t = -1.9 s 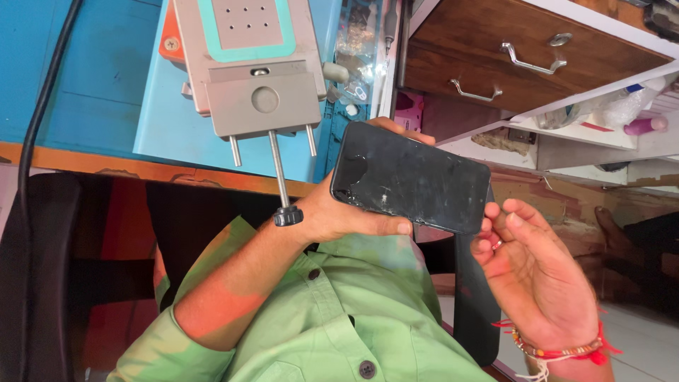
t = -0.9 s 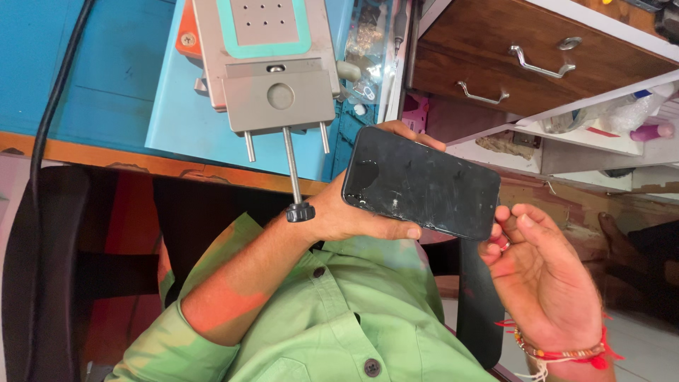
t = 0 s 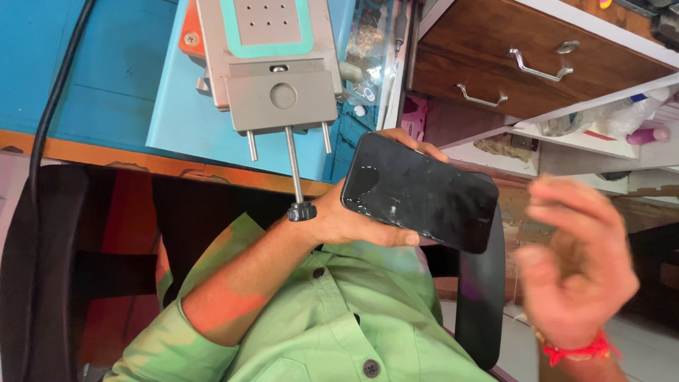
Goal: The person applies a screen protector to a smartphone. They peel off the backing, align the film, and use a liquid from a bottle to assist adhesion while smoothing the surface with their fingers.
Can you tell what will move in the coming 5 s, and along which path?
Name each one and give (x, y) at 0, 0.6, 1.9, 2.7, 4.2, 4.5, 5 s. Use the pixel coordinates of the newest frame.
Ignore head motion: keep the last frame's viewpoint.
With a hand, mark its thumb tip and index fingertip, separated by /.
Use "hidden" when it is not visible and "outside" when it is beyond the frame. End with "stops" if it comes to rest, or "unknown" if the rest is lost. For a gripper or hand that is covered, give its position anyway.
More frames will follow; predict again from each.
black smartphone: (420, 193) (412, 216) (411, 218) (414, 218) (415, 216) (413, 218) (432, 210)
left hand: (415, 244)/(415, 155) (412, 277)/(439, 218) (410, 275)/(435, 217) (409, 278)/(435, 224) (409, 277)/(435, 235) (412, 273)/(438, 185) (436, 268)/(430, 173)
right hand: (532, 249)/(543, 204) (410, 306)/(369, 216) (434, 330)/(379, 231) (426, 286)/(386, 198) (388, 264)/(384, 215) (402, 278)/(396, 248) (454, 266)/(472, 173)

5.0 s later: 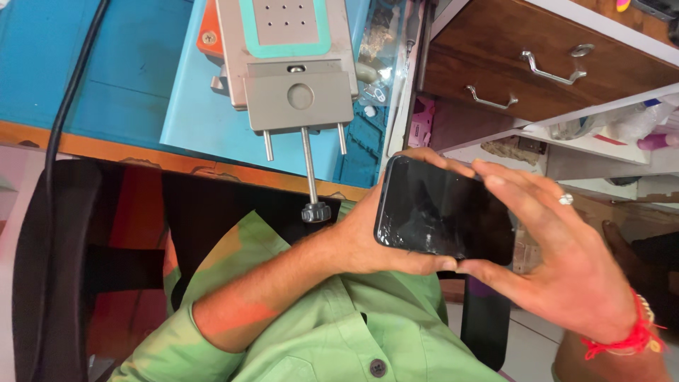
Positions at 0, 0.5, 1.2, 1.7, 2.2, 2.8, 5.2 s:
black smartphone: (446, 211) (459, 214) (461, 214) (460, 212) (460, 212) (458, 209) (452, 195)
left hand: (448, 270)/(444, 174) (460, 277)/(452, 174) (462, 279)/(450, 173) (456, 274)/(448, 170) (456, 273)/(449, 176) (454, 260)/(451, 175) (373, 149)/(433, 145)
right hand: (465, 269)/(488, 175) (479, 272)/(517, 181) (479, 272)/(525, 176) (478, 268)/(524, 171) (478, 267)/(517, 167) (474, 267)/(521, 150) (544, 12)/outside

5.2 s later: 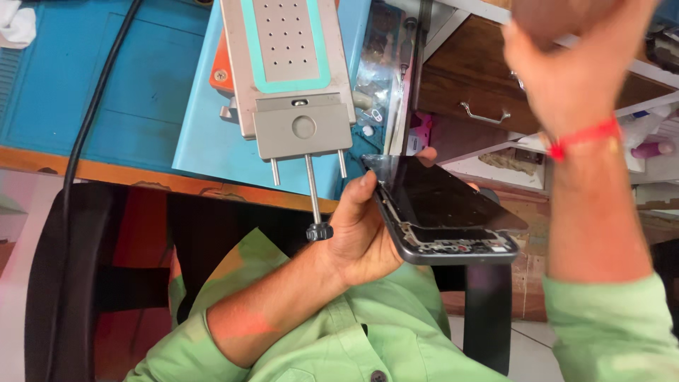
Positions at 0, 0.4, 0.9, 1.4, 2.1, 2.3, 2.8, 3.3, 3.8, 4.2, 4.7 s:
black smartphone: (442, 210) (386, 222) (389, 239) (397, 244) stops
clear plastic bottle: (562, 15) (554, 139) (578, 136) (591, 144) stops
left hand: (367, 170)/(423, 163) (346, 170)/(428, 163) (345, 181)/(439, 172) (371, 175)/(456, 179) (364, 179)/(462, 173) (368, 174)/(461, 174) (382, 175)/(463, 177) (358, 188)/(465, 177) (368, 176)/(463, 178) (374, 172)/(463, 172) (371, 173)/(464, 171)
right hand: (519, 38)/outside (525, 136)/(567, 110) (542, 138)/(585, 118) (549, 142)/(605, 125) (546, 146)/(603, 124) (545, 149)/(607, 124) (560, 142)/(607, 126) (557, 145)/(607, 127) (558, 144)/(612, 124) stops

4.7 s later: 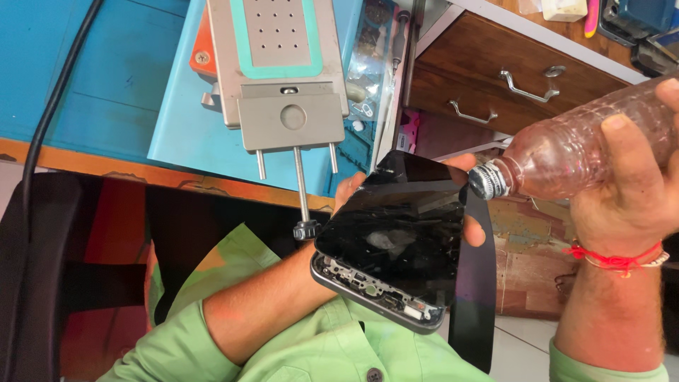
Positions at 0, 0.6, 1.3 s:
black smartphone: (394, 240) (393, 240) (416, 238)

